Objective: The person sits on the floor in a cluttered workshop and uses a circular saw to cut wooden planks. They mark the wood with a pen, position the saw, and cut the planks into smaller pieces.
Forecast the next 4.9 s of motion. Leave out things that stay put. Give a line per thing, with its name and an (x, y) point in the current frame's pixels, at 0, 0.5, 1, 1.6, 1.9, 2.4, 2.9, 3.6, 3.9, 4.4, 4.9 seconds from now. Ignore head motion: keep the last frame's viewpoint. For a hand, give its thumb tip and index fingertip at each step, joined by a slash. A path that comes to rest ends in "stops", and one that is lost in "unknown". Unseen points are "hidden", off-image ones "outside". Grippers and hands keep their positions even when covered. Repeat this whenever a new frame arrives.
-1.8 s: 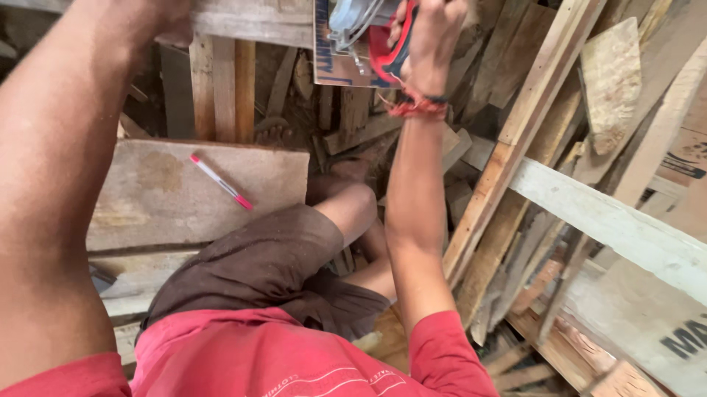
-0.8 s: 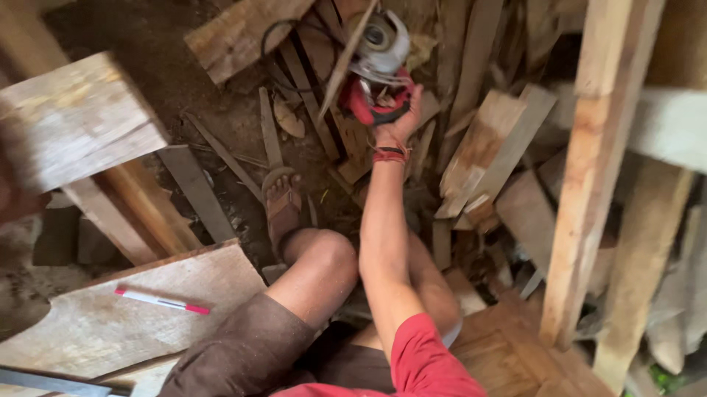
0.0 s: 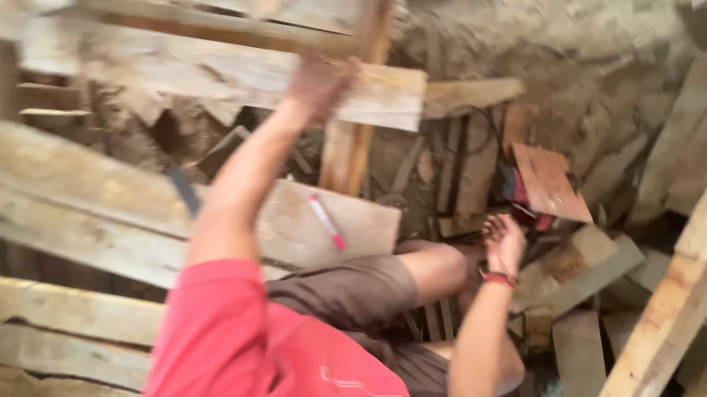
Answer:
pale straight wooden plank: (226, 73) outside (130, 110) (195, 110) (120, 94) (92, 92) (182, 111) (157, 126) stops
curved live-edge wooden plank: (166, 204) (166, 204) (166, 204) (166, 204) (166, 204) (166, 204) (166, 204) (166, 204) (166, 204) (212, 193) (230, 164)
pink and white pen: (327, 222) (327, 222) (327, 222) (327, 222) (327, 222) (327, 222) (327, 222) (334, 202) (411, 205) (415, 218) (423, 160)
dark metal try square: (184, 193) (184, 193) (184, 193) (184, 193) (184, 193) (184, 193) (184, 193) (221, 228) (237, 231) (265, 256) (264, 265)
left hand: (333, 100)/(354, 63) (276, 145)/(305, 97) (267, 138)/(287, 98) (247, 121)/(273, 99) (257, 117)/(279, 97) (257, 120)/(279, 97) (251, 154)/(264, 107) (237, 292)/(231, 270) (232, 287)/(238, 272) (224, 288)/(243, 276) (232, 284)/(235, 259)
right hand: (506, 210)/(499, 210) (346, 157)/(358, 146) (334, 175)/(355, 169) (340, 191)/(365, 175) (340, 191)/(358, 169) (340, 189)/(360, 169) (340, 190)/(358, 177) (347, 201)/(351, 202) (403, 195)/(424, 194) (401, 201)/(421, 196) (410, 153)/(417, 142)

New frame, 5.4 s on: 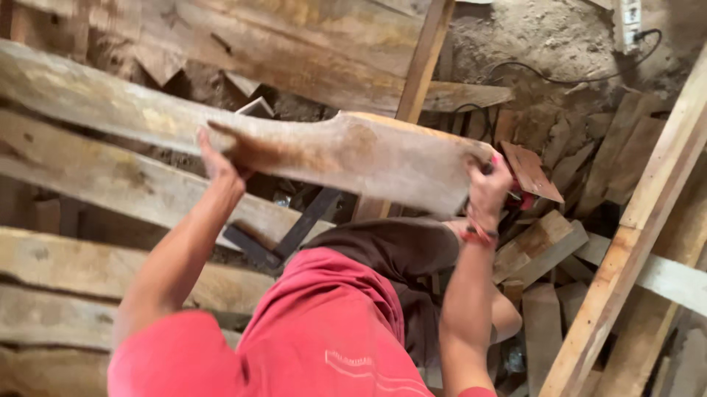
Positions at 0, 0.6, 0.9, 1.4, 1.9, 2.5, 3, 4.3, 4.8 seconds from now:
curved live-edge wooden plank: (237, 138) (243, 78) (255, 85) (289, 87) (254, 74) (296, 88) (314, 99) (312, 105) (275, 87)
pink and white pen: (496, 168) (481, 231) (462, 217) (457, 194) (447, 183) (453, 179) (456, 182) (459, 195) (443, 176)
left hand: (195, 129)/(225, 141) (163, 77)/(197, 75) (254, 72)/(259, 80) (271, 69)/(278, 79) (295, 132)/(287, 147) (244, 261)/(258, 253) (251, 252)/(254, 238) (259, 64)/(269, 73) (254, 69)/(260, 85)
right hand: (471, 159)/(478, 151) (452, 227)/(457, 212) (441, 213)/(441, 200) (443, 184)/(445, 171) (431, 176)/(441, 178) (438, 170)/(444, 165) (437, 176)/(449, 175) (439, 193)/(451, 193) (419, 187)/(438, 180)

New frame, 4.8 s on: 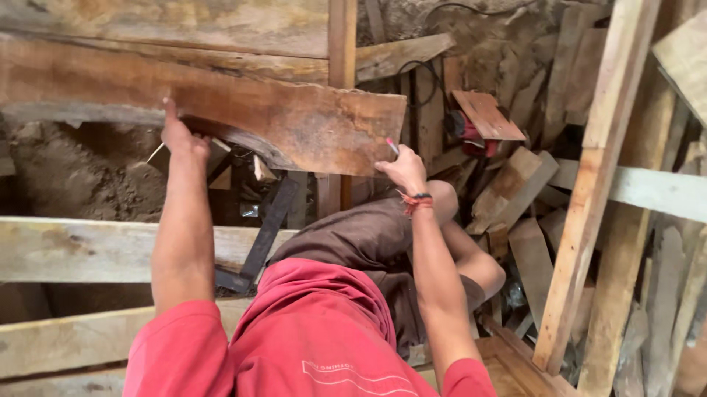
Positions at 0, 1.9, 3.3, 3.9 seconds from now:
curved live-edge wooden plank: (193, 101) (170, 4) (171, 121) (237, 136)
pink and white pen: (395, 149) (382, 186) (468, 129) (443, 129)
left hand: (160, 89)/(177, 102) outside (227, 106)/(183, 105) (190, 133)/(174, 96)
right hand: (376, 165)/(394, 152) (381, 195)/(382, 179) (438, 140)/(460, 135) (415, 139)/(442, 133)

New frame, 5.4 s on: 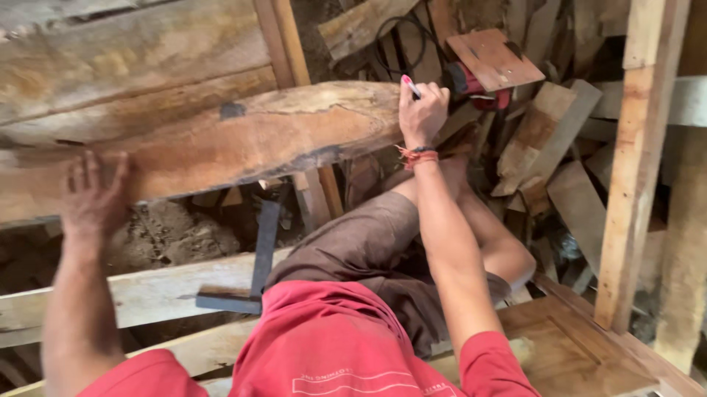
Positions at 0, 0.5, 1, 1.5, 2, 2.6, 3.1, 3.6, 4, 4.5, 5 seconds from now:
red circular saw: (489, 68) (489, 68) (489, 68) (489, 68) (489, 68) (490, 67) (553, 46) (405, 114) (399, 116) (396, 110) (393, 95)
curved live-edge wooden plank: (193, 152) (147, 168) (219, 126) (246, 91) (277, 89) (309, 100) (287, 87) (278, 89) (248, 93) (205, 100) (244, 103)
pink and white pen: (411, 87) (409, 93) (431, 70) (309, 114) (293, 106) (275, 150) (268, 84) (245, 68) (252, 66) (261, 65) (247, 76)
left hand: (126, 193)/(131, 150) (138, 190)/(142, 154) (149, 181)/(158, 135) (281, 139)/(278, 123) (314, 130)/(328, 98) (284, 149)/(296, 125) (297, 102)/(289, 69) (278, 61)/(252, 52) (281, 58)/(256, 41) (283, 58)/(268, 52) (271, 74)/(258, 61)
right hand: (406, 82)/(413, 95) (400, 87)/(407, 96) (426, 59)/(433, 73) (321, 132)/(315, 115) (485, 116)/(486, 109) (519, 85)/(513, 74) (582, 71)/(581, 73) (416, 163)/(426, 149) (403, 155)/(405, 150) (399, 144)/(399, 143) (391, 131)/(396, 138)

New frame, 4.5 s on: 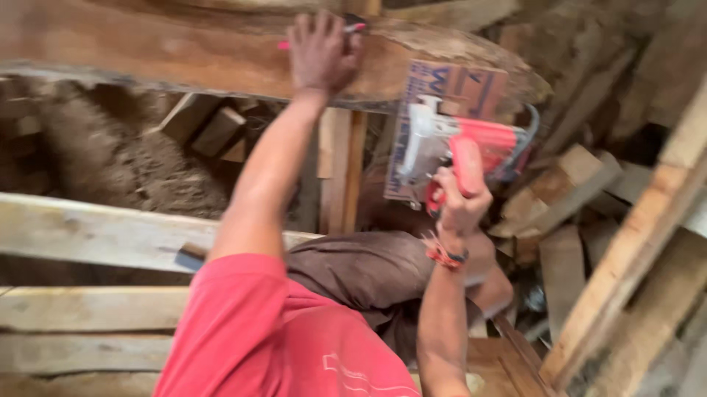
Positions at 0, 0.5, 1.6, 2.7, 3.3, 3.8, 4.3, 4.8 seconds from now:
red circular saw: (455, 138) (453, 125) (452, 54) (518, 127) (533, 128) stops
curved live-edge wooden plank: (254, 53) (294, 71) (265, 69) (287, 69) (236, 59) (165, 46) (109, 65) (193, 196)
pink and white pen: (323, 36) (309, 42) (310, 47) (276, 34) (310, 39) outside outside outside
left hand: (350, 38)/(335, 26) (332, 51)/(324, 33) (329, 55)/(323, 27) (285, 49)/(286, 37) (332, 43)/(322, 29) (261, 4)/outside (85, 99)/(103, 100) (33, 96)/(71, 91)
right hand: (442, 170)/(442, 169) (442, 157)/(443, 165) (505, 18)/(495, 34) (554, 143)/(548, 131) (506, 162)/(498, 159) (429, 93)/(445, 80) (385, 133)/(389, 120) (336, 304)/(354, 293)

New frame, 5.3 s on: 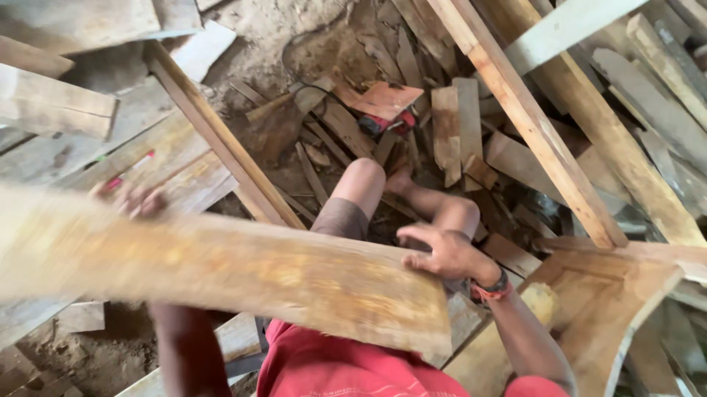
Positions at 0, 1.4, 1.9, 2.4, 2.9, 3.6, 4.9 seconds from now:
curved live-edge wooden plank: (210, 262) (322, 170) (299, 133) (233, 107) (214, 128) (235, 106) (236, 86)
left hand: (99, 208)/(107, 179) (337, 184)/(339, 182) (327, 168)/(313, 158) (266, 228)/(277, 231) (231, 254)/(255, 256) (267, 232)/(267, 240) (267, 185)/(277, 196)
right hand: (408, 264)/(401, 241) (455, 271)/(480, 286) (429, 265)/(445, 277) (313, 233)/(331, 235) (300, 279)/(315, 260) (313, 230)/(317, 219) (415, 103)/(408, 98)

